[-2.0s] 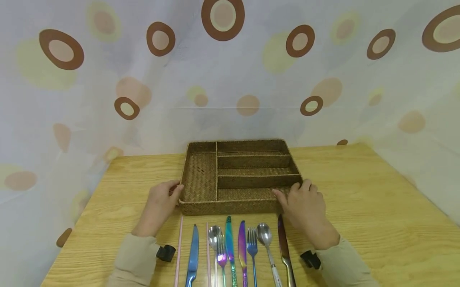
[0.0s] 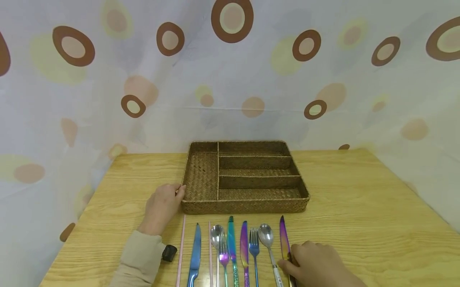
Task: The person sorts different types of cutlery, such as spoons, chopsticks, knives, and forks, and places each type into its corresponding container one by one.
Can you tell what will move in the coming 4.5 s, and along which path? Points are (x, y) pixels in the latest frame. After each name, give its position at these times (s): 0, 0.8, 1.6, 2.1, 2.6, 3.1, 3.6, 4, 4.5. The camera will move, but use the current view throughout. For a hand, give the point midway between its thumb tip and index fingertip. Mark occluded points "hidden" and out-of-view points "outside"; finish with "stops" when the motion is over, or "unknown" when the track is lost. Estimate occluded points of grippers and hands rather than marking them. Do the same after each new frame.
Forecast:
pointed purple-gold knife: (287, 254) (290, 253) (293, 248) (288, 233) (279, 205) (266, 194) (262, 192) hidden hidden
right hand: (292, 260) (303, 269) (310, 261) (301, 241) (291, 209) (276, 193) (271, 187) (267, 194) (270, 197)

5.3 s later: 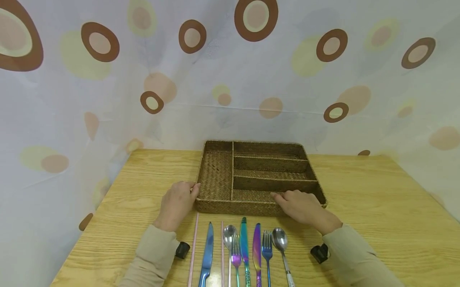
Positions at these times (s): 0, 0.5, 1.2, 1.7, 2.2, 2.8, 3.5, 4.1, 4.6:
silver spoon with white handle: (285, 259) (285, 259) (285, 259) (285, 259) (285, 259) (285, 258) (289, 254) (289, 211) (291, 177)
right hand: (283, 202) (283, 202) (283, 201) (282, 196) (289, 209) (289, 267) (293, 258) (293, 213) (296, 179)

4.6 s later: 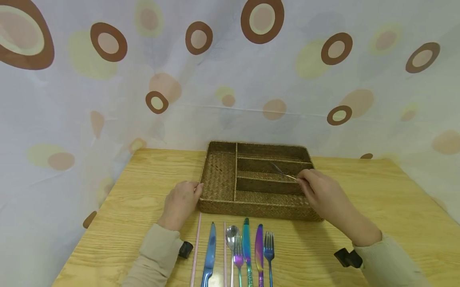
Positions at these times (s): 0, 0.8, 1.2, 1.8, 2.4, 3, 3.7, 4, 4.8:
silver spoon with white handle: (295, 179) (279, 177) hidden hidden hidden hidden hidden hidden hidden
right hand: (300, 181) (282, 176) (277, 179) (277, 177) (276, 175) (278, 175) (274, 208) (270, 241) (273, 270)

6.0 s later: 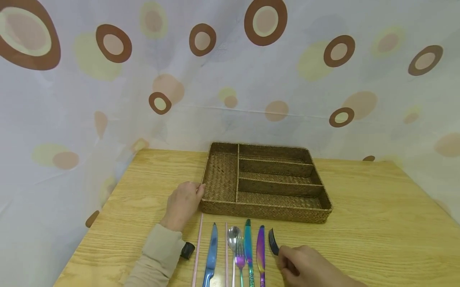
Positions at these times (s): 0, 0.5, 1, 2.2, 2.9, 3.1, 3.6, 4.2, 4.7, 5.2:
blue fork: (281, 259) (291, 231) (288, 200) (286, 160) (278, 155) (277, 158) hidden hidden hidden hidden
right hand: (285, 264) (293, 235) (294, 205) (286, 159) (278, 155) (277, 157) (275, 160) (276, 161) (280, 163) (285, 194)

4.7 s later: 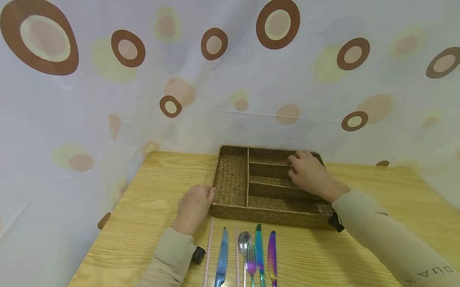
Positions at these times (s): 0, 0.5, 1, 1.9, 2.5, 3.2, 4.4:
round-tipped purple knife: (272, 267) (272, 267) (272, 267) (285, 268) (286, 267) (299, 265) (298, 228)
right hand: (291, 167) (296, 199) (287, 255) outside (299, 284) (323, 279) (312, 233)

